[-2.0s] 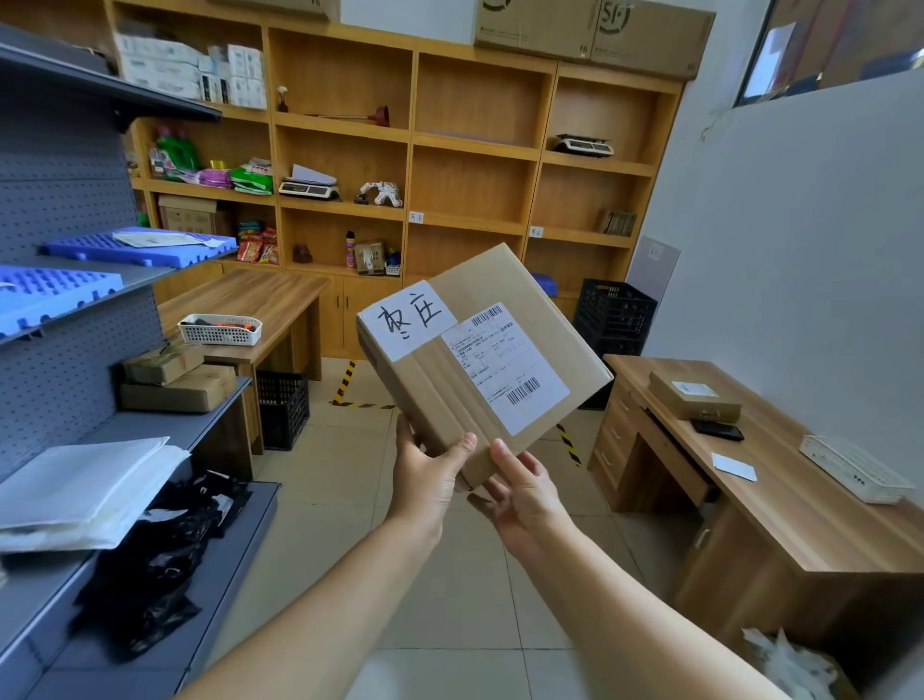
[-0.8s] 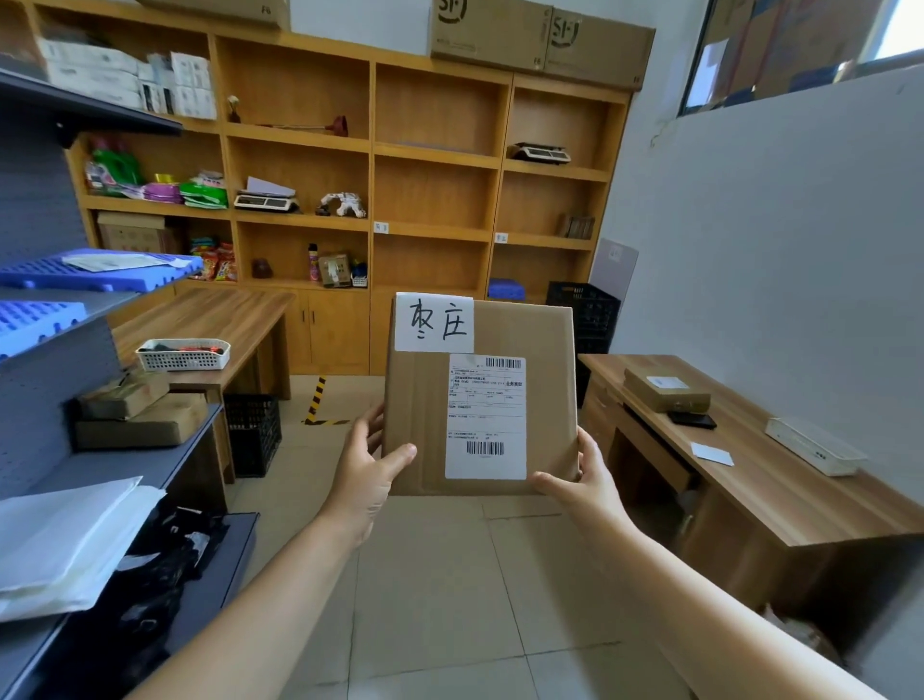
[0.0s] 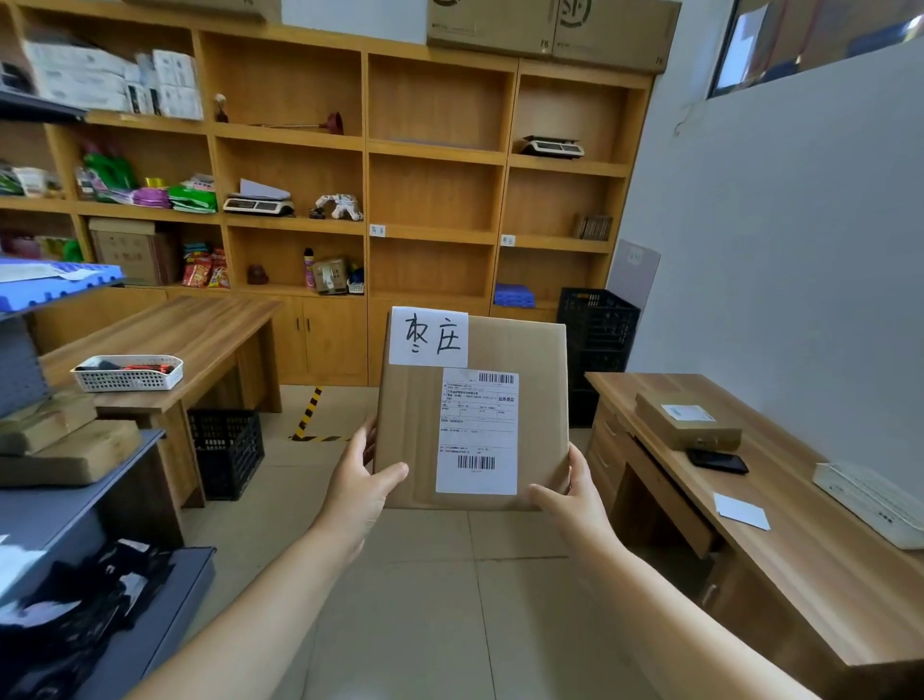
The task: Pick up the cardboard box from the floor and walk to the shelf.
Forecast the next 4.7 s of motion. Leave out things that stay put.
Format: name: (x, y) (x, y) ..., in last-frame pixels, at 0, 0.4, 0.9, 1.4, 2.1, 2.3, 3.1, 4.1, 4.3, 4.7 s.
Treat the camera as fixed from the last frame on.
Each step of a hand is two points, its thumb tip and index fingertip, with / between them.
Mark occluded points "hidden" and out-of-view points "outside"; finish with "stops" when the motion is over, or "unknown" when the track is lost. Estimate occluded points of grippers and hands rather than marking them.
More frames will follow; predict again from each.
cardboard box labeled 枣庄: (474, 408) (496, 355) (479, 301) (504, 289) (475, 284) (463, 276) (462, 257) (461, 246) (472, 247) (505, 250)
left hand: (407, 461)/(380, 413) (448, 390)/(425, 359) (443, 321)/(428, 301) (477, 306)/(463, 290) (455, 293)/(446, 285) (444, 286)/(434, 277) (445, 269)/(440, 257) (443, 257)/(441, 247) (454, 257)/(454, 246) (488, 259)/(487, 250)
right hand: (529, 491)/(555, 432) (539, 417)/(561, 369) (505, 346)/(527, 317) (527, 320)/(543, 298) (495, 305)/(504, 290) (480, 296)/(491, 283) (476, 272)/(484, 262) (471, 260)/(479, 250) (481, 260)/(490, 250) (513, 262)/(523, 253)

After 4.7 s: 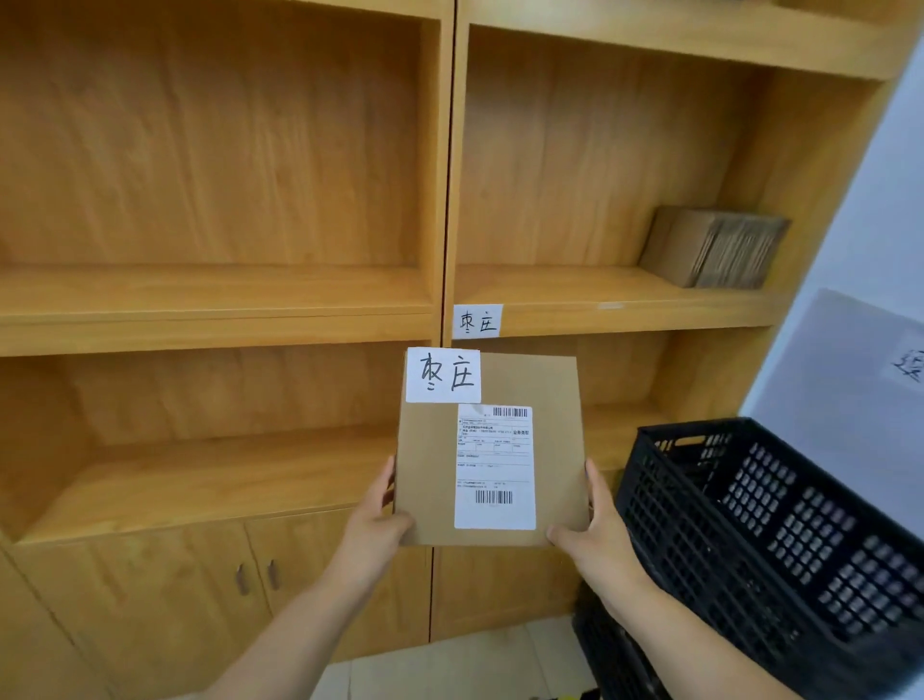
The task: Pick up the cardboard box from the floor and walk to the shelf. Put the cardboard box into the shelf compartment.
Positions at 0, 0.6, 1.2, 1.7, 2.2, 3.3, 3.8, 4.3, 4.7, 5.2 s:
cardboard box labeled 枣庄: (491, 447) (587, 380) (572, 240) (546, 234) (533, 255) (511, 264) (511, 264) hidden hidden hidden
left hand: (408, 520)/(398, 451) (546, 451)/(499, 384) (531, 303)/(513, 246) (504, 270)/(513, 240) (491, 273)/(502, 242) (474, 336)/(468, 308) (383, 479)/(349, 449) unknown
right hand: (545, 532)/(586, 455) (631, 449)/(664, 391) (594, 304)/(638, 253) (568, 267)/(580, 236) (560, 267)/(560, 245) (511, 320)/(501, 289) (419, 418)/(389, 392) outside unknown

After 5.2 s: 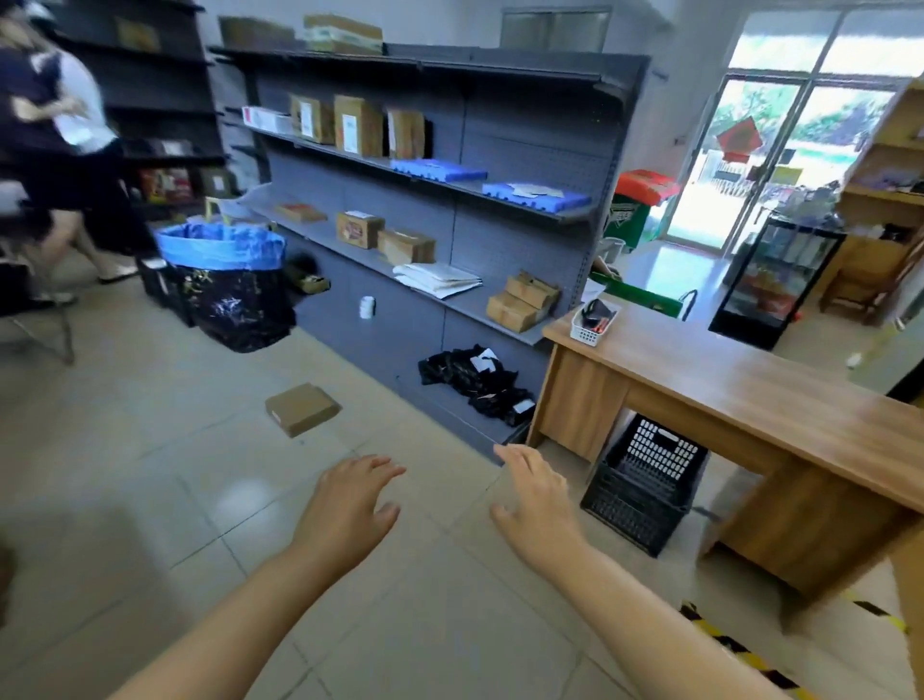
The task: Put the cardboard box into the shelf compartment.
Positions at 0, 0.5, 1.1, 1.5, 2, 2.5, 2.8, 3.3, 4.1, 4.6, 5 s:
left hand: (399, 495)/(405, 457) (342, 431)/(336, 402) (199, 345)/(199, 327) (172, 312)/(173, 302) (165, 258)/(164, 252) (125, 240)/(128, 235) (103, 224)/(108, 219) (148, 214)/(154, 212) (242, 198)/(251, 197) (275, 208)/(285, 210) (275, 224)/(284, 228)
right hand: (498, 501)/(493, 442) (434, 408)/(425, 369) (297, 332)/(290, 306) (266, 306)/(265, 286) (237, 260)/(232, 247) (191, 243)/(188, 236) (172, 232)/(171, 227) (204, 226)/(207, 223) (273, 216)/(279, 214) (284, 224)/(294, 226) (269, 241)/(281, 244)

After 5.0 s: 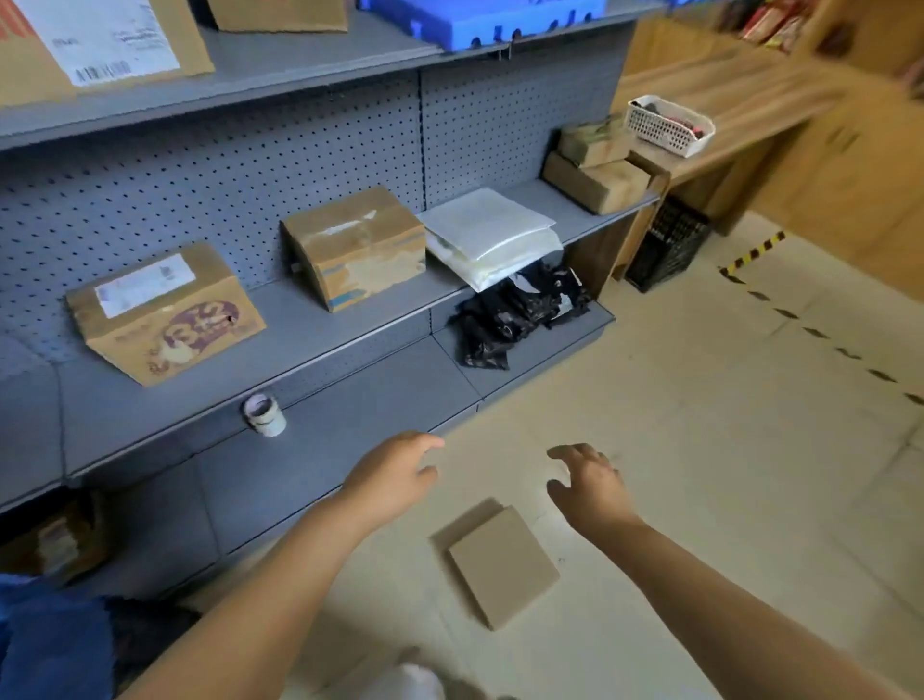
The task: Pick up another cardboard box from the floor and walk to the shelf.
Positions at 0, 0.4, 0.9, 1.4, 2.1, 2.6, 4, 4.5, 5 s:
cardboard box labeled 菏泽: (502, 566) (502, 566) (502, 566) (502, 566) (496, 568) (513, 558) (834, 481) outside outside
left hand: (433, 464)/(442, 438) (471, 453)/(485, 438) (474, 509)/(486, 493) (478, 534)/(487, 512) (483, 547)/(481, 517) (490, 531)/(493, 509) (773, 395)/(767, 310) (909, 215)/(831, 270) (826, 225)/(909, 182)
right hand: (553, 480)/(549, 449) (559, 520)/(566, 495) (523, 576)/(541, 565) (517, 594)/(532, 586) (515, 591)/(540, 591) (537, 591)/(546, 586) outside outside outside

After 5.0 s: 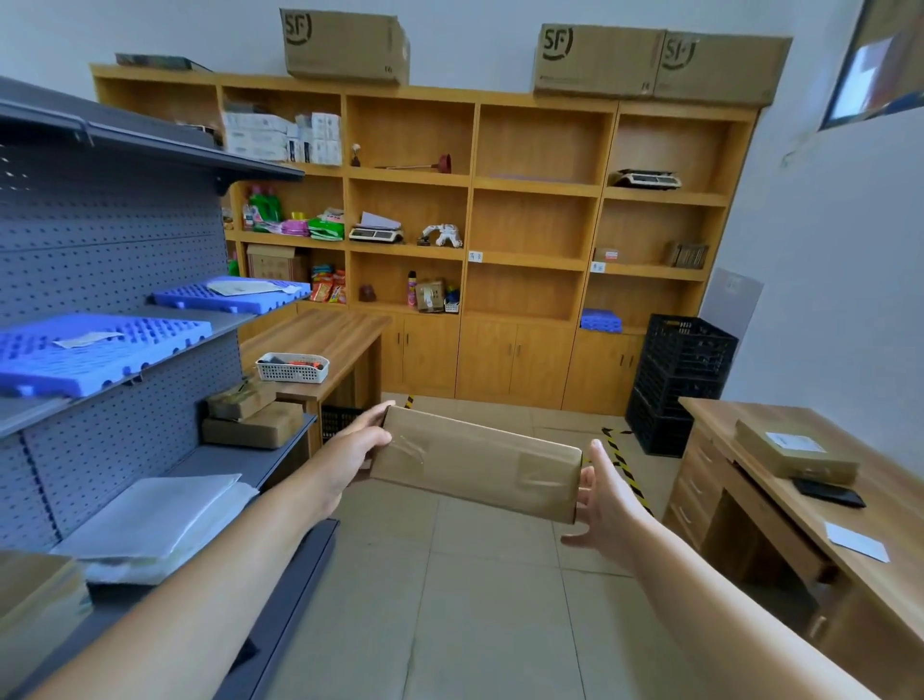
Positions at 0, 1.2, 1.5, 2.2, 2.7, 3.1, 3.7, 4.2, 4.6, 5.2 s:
cardboard box labeled 菏泽: (478, 462) (466, 413) (454, 401) (470, 400) (484, 395) (475, 394) (541, 401) (546, 361) (520, 330) (525, 316)
left hand: (384, 428)/(400, 401) (387, 427)/(351, 374) (421, 438)/(334, 427) (425, 463)/(381, 429) (406, 447)/(391, 396) (402, 440)/(388, 394) (485, 436)/(468, 400) (506, 391)/(484, 366) (490, 357)/(471, 334) (502, 336)/(489, 318)
right hand: (591, 444)/(554, 485) (529, 472)/(543, 464) (490, 467)/(522, 465) (542, 446)/(624, 441) (539, 458)/(573, 424) (528, 459)/(560, 429) (579, 450)/(605, 429) (577, 393)/(594, 379) (542, 355)/(558, 345) (541, 334)/(554, 328)

